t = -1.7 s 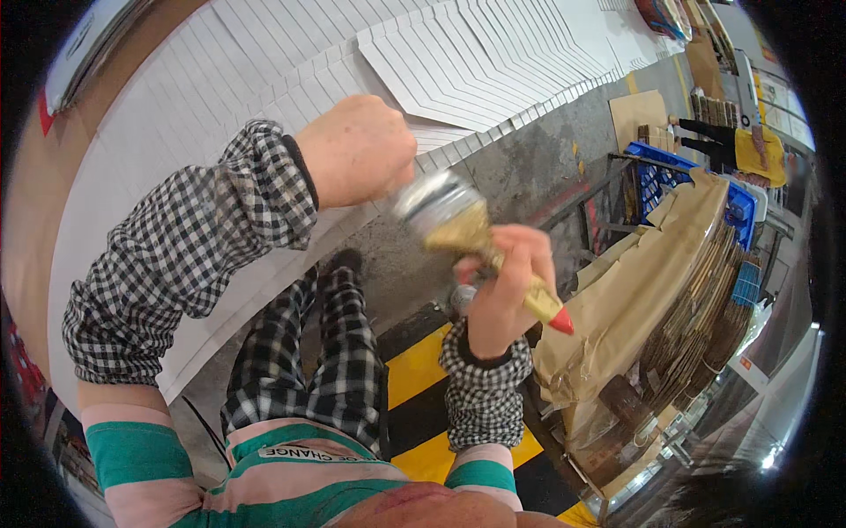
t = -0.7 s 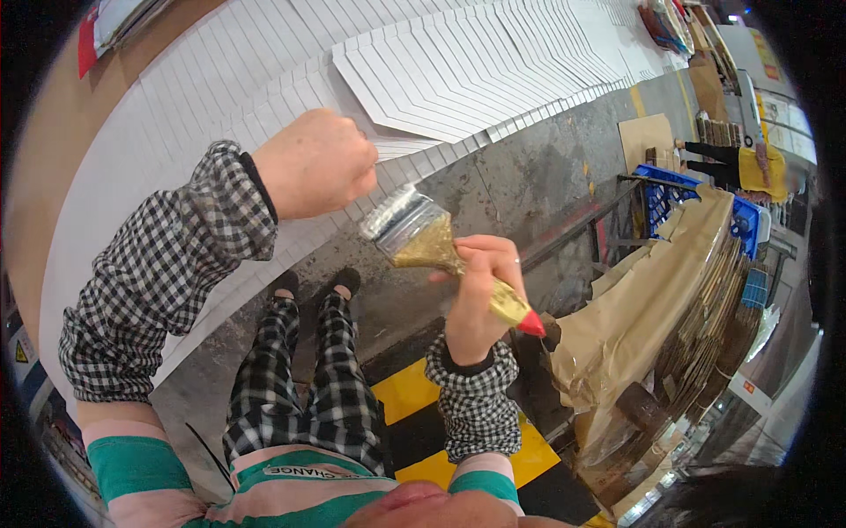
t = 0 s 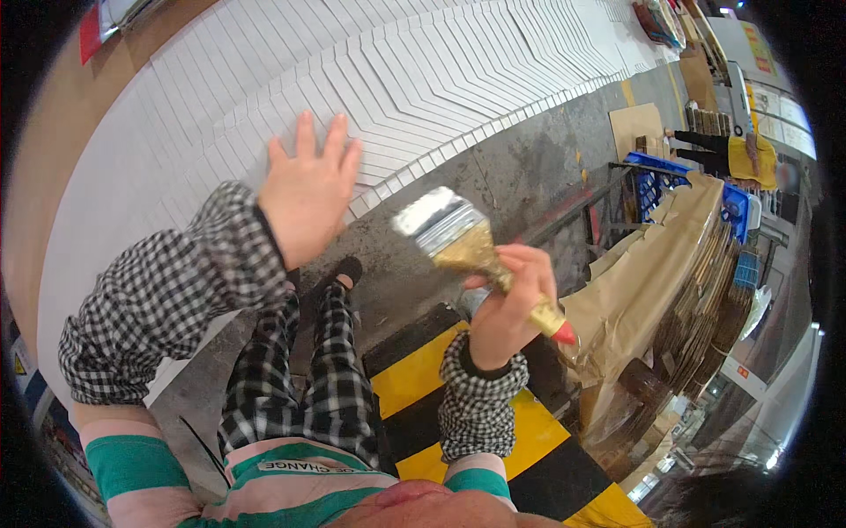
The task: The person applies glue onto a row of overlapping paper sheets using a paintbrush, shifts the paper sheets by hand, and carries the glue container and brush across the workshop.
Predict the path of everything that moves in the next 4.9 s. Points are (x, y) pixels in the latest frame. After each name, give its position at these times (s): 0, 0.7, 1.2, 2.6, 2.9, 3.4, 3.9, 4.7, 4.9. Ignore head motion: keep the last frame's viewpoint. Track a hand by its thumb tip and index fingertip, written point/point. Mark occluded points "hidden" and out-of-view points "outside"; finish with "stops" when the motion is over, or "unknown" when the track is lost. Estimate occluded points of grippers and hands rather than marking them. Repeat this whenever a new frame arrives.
paintbrush with red-tipped handle: (476, 253) (408, 268) (410, 265) (320, 313) (301, 324) (251, 372) (265, 368) (247, 382) (239, 406)
row of overlapping white paper sheets: (350, 112) (322, 126) (289, 151) (219, 211) (221, 210) (195, 236) (195, 240) (177, 265) (190, 262)
left hand: (350, 177)/(341, 153) (336, 194)/(313, 194) (287, 231)/(278, 201) (237, 257)/(221, 257) (241, 258)/(225, 254) (203, 296)/(192, 291) (204, 299)/(199, 286) (186, 319)/(178, 315) (191, 325)/(183, 306)
right hand: (526, 262)/(498, 258) (449, 265)/(433, 257) (457, 285)/(430, 280) (350, 339)/(342, 326) (335, 352)/(330, 336) (277, 382)/(275, 373) (291, 384)/(286, 371) (257, 392)/(256, 385) (260, 423)/(258, 411)

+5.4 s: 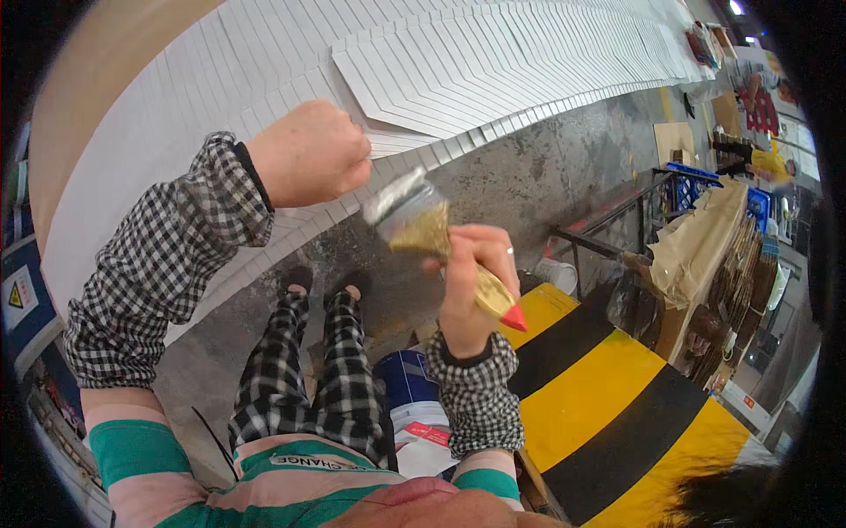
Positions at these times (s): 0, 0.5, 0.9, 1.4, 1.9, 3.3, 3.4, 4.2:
paintbrush with red-tipped handle: (432, 236) (422, 245) (373, 281) (473, 316) (448, 328) (437, 330) (433, 327) (378, 315)
row of overlapping white paper sheets: (397, 95) (383, 101) (357, 110) (373, 114) (340, 106) (330, 155) (331, 155) (324, 169)
left hand: (358, 158)/(334, 158) (348, 181)/(337, 160) (308, 198)/(287, 195) (321, 241)/(313, 173) (281, 222)/(301, 153) (300, 265)/(289, 192) (299, 265)/(289, 191) (282, 260)/(284, 208)
right hand: (477, 239)/(467, 237) (463, 260)/(454, 263) (399, 286)/(404, 283) (523, 348)/(497, 329) (494, 344)/(469, 333) (486, 358)/(459, 340) (484, 355)/(458, 338) (402, 316)/(399, 320)

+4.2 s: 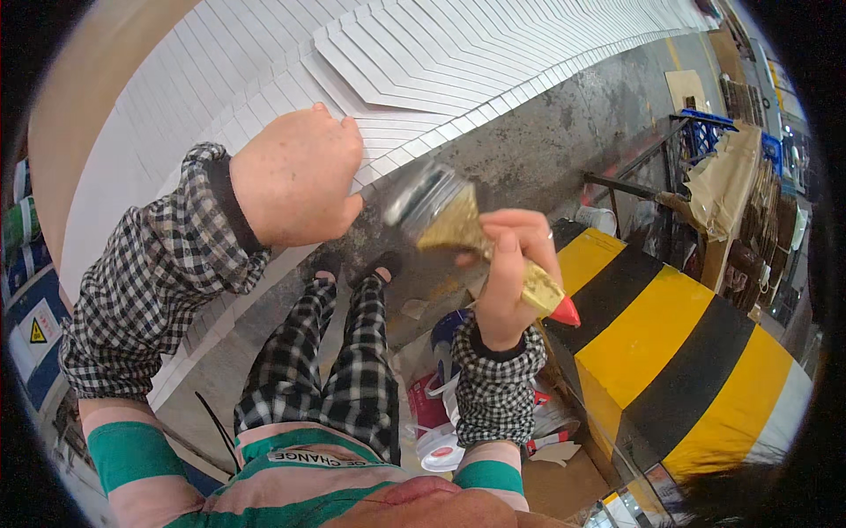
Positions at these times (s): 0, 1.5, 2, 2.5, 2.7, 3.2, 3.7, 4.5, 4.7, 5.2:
paintbrush with red-tipped handle: (463, 230) (811, 275) (788, 144) (786, 134) (783, 119) (768, 84) (770, 102) (762, 94) stops
row of overlapping white paper sheets: (383, 79) outside outside outside outside hidden hidden hidden hidden hidden

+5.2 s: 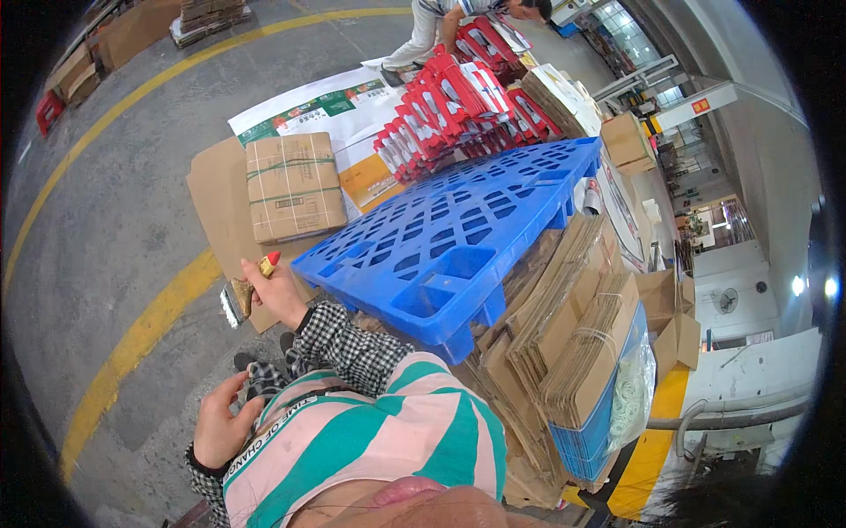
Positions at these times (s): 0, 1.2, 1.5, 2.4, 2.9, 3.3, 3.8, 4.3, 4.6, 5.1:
paintbrush with red-tipped handle: (246, 289) (171, 140) (185, 75) (310, 5) outside outside outside outside stops
left hand: (256, 401)/(243, 374) (99, 254)/(100, 251) (128, 134)/(134, 143) (315, 7)/(320, 14) outside/(337, 6) (340, 0)/(341, 5) outside/(358, 1) outside outside outside
right hand: (244, 259)/(249, 280) (178, 117)/(175, 133) (198, 67)/(195, 73) (308, 5)/(312, 11) (365, 3)/(362, 8) (472, 65)/(475, 72) (454, 65)/(453, 71) (414, 81)/(417, 92) (468, 74)/(469, 81) (502, 126)/(501, 131)

